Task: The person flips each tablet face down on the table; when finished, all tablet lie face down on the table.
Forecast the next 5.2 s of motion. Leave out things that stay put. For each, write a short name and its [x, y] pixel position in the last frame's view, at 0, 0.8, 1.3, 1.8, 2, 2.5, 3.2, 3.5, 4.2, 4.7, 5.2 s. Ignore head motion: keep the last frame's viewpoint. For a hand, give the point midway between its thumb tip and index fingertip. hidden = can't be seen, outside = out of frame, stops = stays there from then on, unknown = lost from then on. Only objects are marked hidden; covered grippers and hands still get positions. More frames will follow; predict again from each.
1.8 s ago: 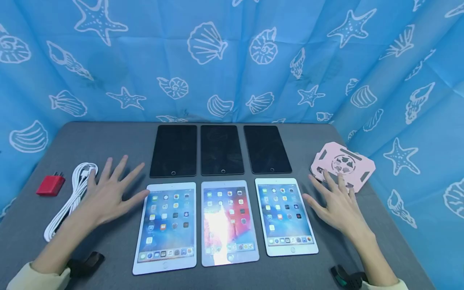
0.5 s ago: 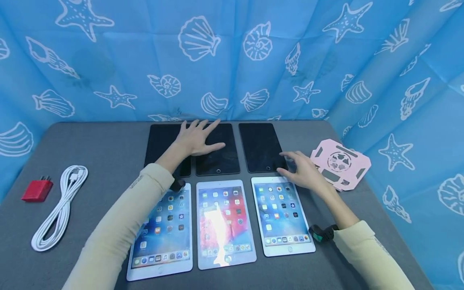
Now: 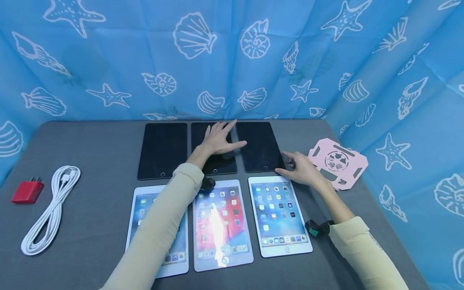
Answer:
black tablet with gray back: [260, 146] [260, 146] [260, 146] [260, 145] [260, 145] [262, 142] [261, 138] [258, 137] [243, 134] [240, 136] [239, 139]
left hand: [244, 131] [247, 146] unknown
right hand: [284, 162] [283, 163] [283, 162] [281, 160] [282, 158] [281, 154] [278, 147] [271, 147] [251, 155] [250, 158] [250, 161]

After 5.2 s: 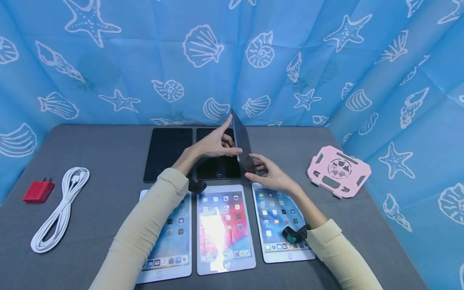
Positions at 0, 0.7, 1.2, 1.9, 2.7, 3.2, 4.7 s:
black tablet with gray back: [243, 143] [248, 147] [254, 149] [261, 149] [264, 150] stops
left hand: [242, 131] [242, 138] [247, 142] [255, 148] [262, 154] stops
right hand: [253, 165] [260, 167] [266, 167] [274, 168] [280, 169] stops

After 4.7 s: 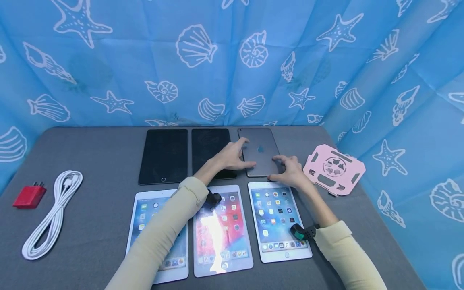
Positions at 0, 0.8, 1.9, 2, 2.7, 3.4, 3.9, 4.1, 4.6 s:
black tablet with gray back: [212, 151] [212, 151] [212, 151] [213, 154] [213, 154] [217, 152] [217, 149] [217, 148] [219, 144]
left hand: [256, 151] [201, 133] [202, 144] [202, 144] [202, 144] [204, 144] [204, 144] [205, 144] [211, 144]
right hand: [276, 167] [252, 161] [232, 167] [233, 166] [233, 166] [238, 159] [237, 155] [236, 153] [235, 149]

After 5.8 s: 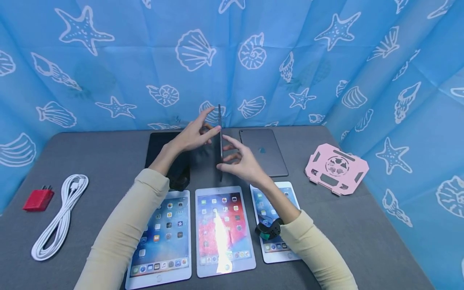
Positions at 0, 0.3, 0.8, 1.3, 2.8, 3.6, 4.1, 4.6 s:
black tablet with gray back: [220, 143] [218, 142] [214, 143] [212, 144] [216, 149] [218, 152] stops
left hand: [223, 119] [223, 123] [216, 123] [210, 125] [208, 140] [209, 148] stops
right hand: [225, 150] [222, 156] [222, 165] [220, 166] [226, 168] [229, 169] stops

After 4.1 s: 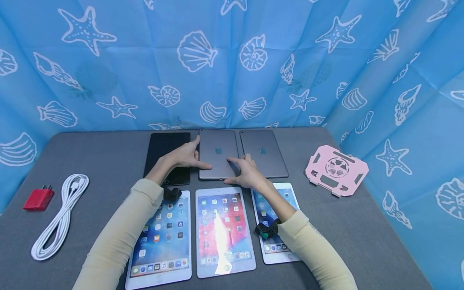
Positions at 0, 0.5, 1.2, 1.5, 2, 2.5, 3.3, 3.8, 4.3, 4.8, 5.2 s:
left hand: [210, 150] [210, 151] [211, 154] [211, 153] [213, 151] [194, 141] [159, 140] [161, 144] stops
right hand: [230, 169] [231, 169] [231, 169] [231, 169] [230, 170] [208, 164] [185, 173] [186, 173] [186, 171] [187, 171] [190, 169]

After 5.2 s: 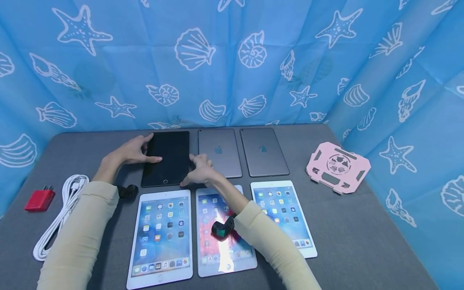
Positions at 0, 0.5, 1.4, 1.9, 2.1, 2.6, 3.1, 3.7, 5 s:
black tablet with gray back: [167, 158] [168, 155] [179, 150] [184, 148] [185, 148] [180, 148] [177, 147] [169, 149] [168, 155]
left hand: [161, 146] [161, 145] [174, 144] [185, 144] [188, 145] [180, 124] [181, 124] [168, 130] [157, 147]
right hand: [189, 168] [189, 163] [193, 151] [191, 151] [189, 151] [183, 152] [180, 161] [180, 171] [186, 171]

